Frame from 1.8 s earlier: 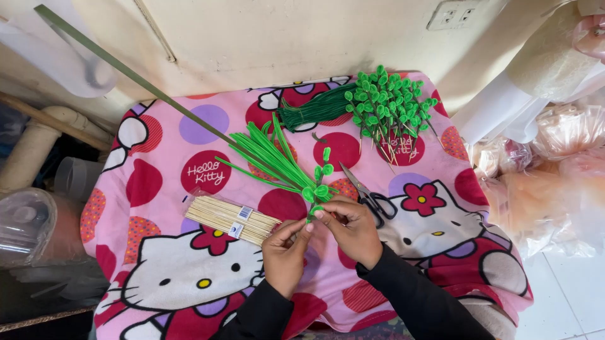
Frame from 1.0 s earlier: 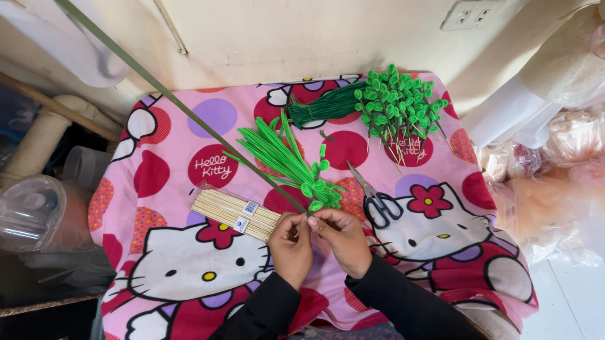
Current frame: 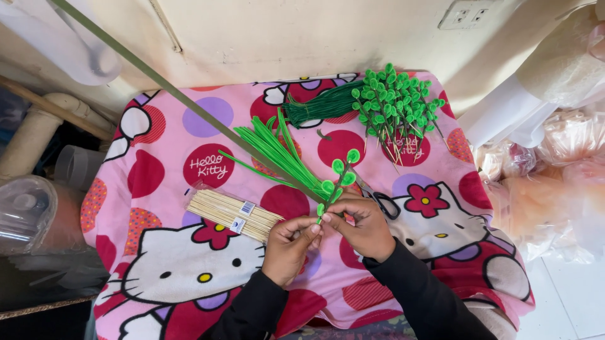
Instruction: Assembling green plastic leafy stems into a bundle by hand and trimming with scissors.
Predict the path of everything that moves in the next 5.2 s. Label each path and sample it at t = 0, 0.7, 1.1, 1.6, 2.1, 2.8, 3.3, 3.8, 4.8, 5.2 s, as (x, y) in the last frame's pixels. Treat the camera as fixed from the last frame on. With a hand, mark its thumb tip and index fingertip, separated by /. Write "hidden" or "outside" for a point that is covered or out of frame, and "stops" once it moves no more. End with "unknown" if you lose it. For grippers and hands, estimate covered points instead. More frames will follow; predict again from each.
green leafy sprig on a skewer: (335, 191) (338, 205) (336, 194) (326, 201) (337, 195) (345, 200) (316, 179) (339, 188) (335, 188) (333, 183)
long olive green floral tape strip: (185, 101) (191, 109) (188, 107) (188, 111) (193, 109) (195, 110) (188, 103) (190, 104) (188, 108) (191, 110)
left hand: (319, 227)/(324, 221) (329, 247)/(333, 238) (322, 233)/(325, 242) (326, 239)/(332, 255) (329, 241)/(332, 251) (329, 244)/(339, 255) (326, 234)/(332, 239) (327, 240)/(326, 232) (324, 240)/(323, 237) (326, 240)/(329, 252)
right hand: (323, 216)/(325, 218) (327, 235)/(332, 240) (320, 226)/(325, 226) (324, 239)/(330, 249) (323, 233)/(329, 240) (325, 238)/(329, 243) (326, 222)/(320, 214) (329, 220)/(335, 225) (322, 229)/(327, 228) (323, 232)/(321, 233)

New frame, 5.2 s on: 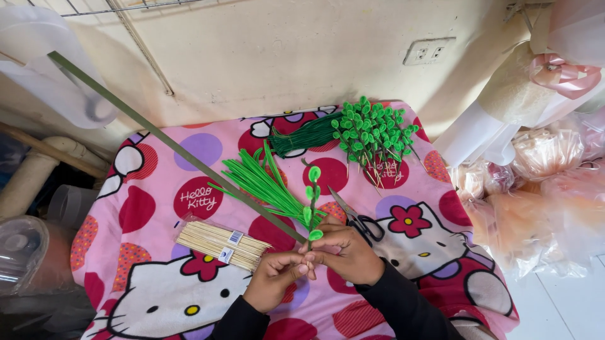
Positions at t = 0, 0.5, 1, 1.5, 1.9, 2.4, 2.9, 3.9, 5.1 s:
green leafy sprig on a skewer: (313, 208) (323, 203) (322, 204) (320, 207) (300, 211) (308, 209) (263, 187) (244, 186) (230, 195)
scissors with dark blue handles: (354, 216) (354, 216) (354, 216) (354, 216) (354, 216) (354, 216) (352, 211) (338, 219) (303, 265)
long olive green floral tape strip: (178, 148) (177, 147) (177, 145) (180, 147) (178, 150) (179, 155) (145, 156) (148, 138) (150, 147)
left hand: (309, 264)/(313, 275) (305, 261)/(315, 264) (309, 262)/(312, 266) (312, 266)/(314, 265) (313, 265)/(316, 274) (312, 267)/(314, 280) (280, 238)/(284, 240) (267, 229)/(271, 227) (272, 241)/(273, 235)
right hand: (305, 256)/(303, 257) (311, 249)/(309, 253) (308, 250)/(310, 253) (308, 255)/(313, 263) (306, 258)/(307, 263) (308, 258)/(304, 265) (345, 213)/(344, 213) (335, 243)/(350, 239) (314, 286)/(315, 290)

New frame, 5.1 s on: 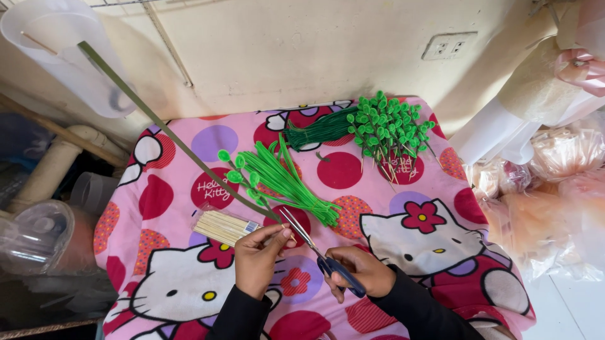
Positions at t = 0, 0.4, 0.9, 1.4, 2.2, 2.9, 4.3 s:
green leafy sprig on a skewer: (248, 185) (255, 182) (259, 178) (253, 187) (251, 189) (250, 193) (261, 206)
left hand: (288, 231)/(288, 226) (289, 233)/(287, 225) (290, 236)/(287, 225) (295, 242)/(285, 222) (295, 238)/(278, 206) (298, 242)/(285, 212) (290, 235)/(285, 241)
right hand: (331, 276)/(331, 280) (335, 275)/(336, 283) (353, 272)/(355, 284) (356, 274)/(354, 283) (337, 278)/(351, 281) (344, 275)/(362, 283) (340, 276)/(359, 281)

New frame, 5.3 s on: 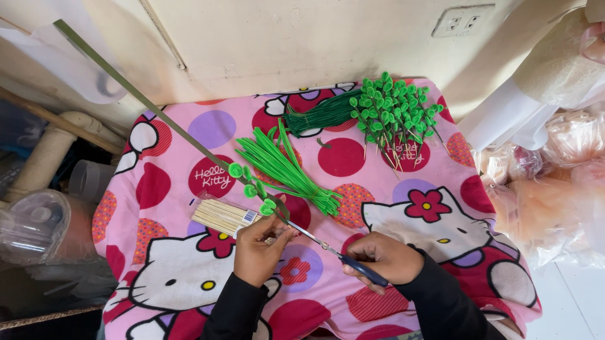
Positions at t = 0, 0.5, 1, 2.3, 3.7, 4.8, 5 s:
green leafy sprig on a skewer: (256, 190) (248, 184) (288, 182) (311, 205) (291, 210) (297, 218) (293, 216)
scissors with dark blue handles: (331, 249) (355, 221) (382, 195) stops
left hand: (296, 230)/(291, 232) (295, 229)/(290, 210) (307, 228)/(314, 223) (317, 234)/(321, 227) (306, 225)/(300, 230) (301, 218)/(298, 232) (293, 214)/(296, 220)
right hand: (342, 270)/(360, 276) (355, 237)/(371, 247) (322, 227)/(323, 221) (307, 255)/(312, 262) (311, 241)/(318, 253) (306, 253)/(319, 263) (304, 255)/(321, 265)

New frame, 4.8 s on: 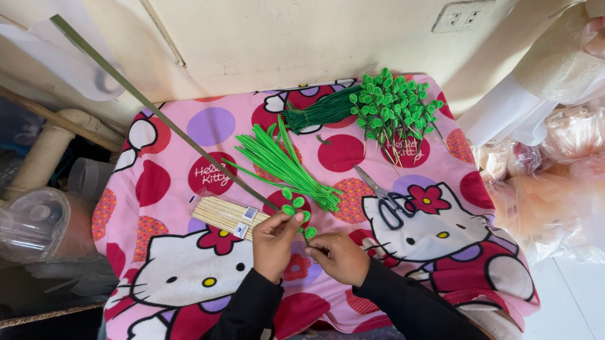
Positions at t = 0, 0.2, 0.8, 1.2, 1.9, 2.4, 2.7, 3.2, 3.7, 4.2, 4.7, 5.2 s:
green leafy sprig on a skewer: (298, 215) (294, 213) (394, 121) hidden hidden hidden hidden hidden hidden hidden hidden hidden
large bundle of bright green pipe cleaners: (285, 164) (285, 164) (285, 164) (287, 163) (320, 169) (313, 164) (308, 162) (306, 159) (301, 158) (306, 161) (317, 162) (319, 169)
small bunch of bright green pipe cleaners: hidden hidden hidden hidden hidden hidden hidden hidden hidden hidden (242, 202) (321, 218)
left hand: (302, 215)/(298, 230) (294, 211)/(296, 217) (292, 214)/(289, 208) (296, 230)/(290, 231) (300, 235)/(293, 238) (303, 235)/(296, 231) (303, 234)/(297, 230) (303, 236)/(296, 229) (312, 226)/(310, 192) (351, 209)/(337, 182) (292, 206)/(285, 196) (342, 226)/(343, 196)
right hand: (306, 250)/(319, 260) (305, 252)/(322, 262) (386, 169)/(389, 160) (324, 202)/(329, 187) (381, 198)/(382, 177) (338, 187)/(338, 176) (339, 182)/(342, 178) (334, 183)/(338, 168) (334, 181)/(334, 175) (341, 186)/(337, 180) (297, 200)/(288, 194) (355, 245)/(347, 236)

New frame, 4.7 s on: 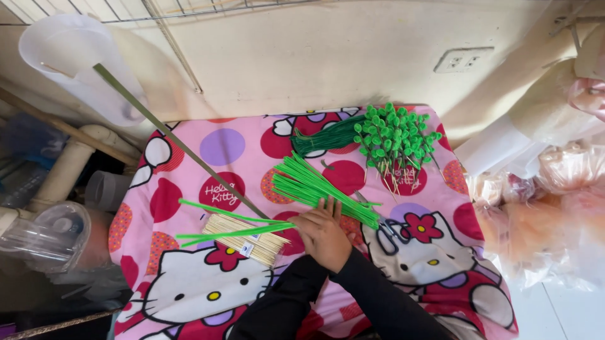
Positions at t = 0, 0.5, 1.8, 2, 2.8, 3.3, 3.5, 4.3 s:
small bunch of bright green pipe cleaners: (251, 227) (322, 242) (332, 247) (334, 243) (320, 253) (317, 264) stops
left hand: (297, 230)/(290, 220) (341, 250)/(344, 222) (319, 304)/(338, 278) (317, 315)/(333, 285) (334, 276)/(338, 272) (311, 220)/(321, 224) (322, 221)/(333, 224) (331, 232)/(337, 239)
right hand: (301, 226)/(294, 220) (353, 269)/(346, 260) (361, 268)/(354, 262) (366, 265)/(360, 260) (353, 286)/(348, 281) (327, 311)/(328, 297) (329, 260)/(328, 249) (328, 222)/(327, 227)

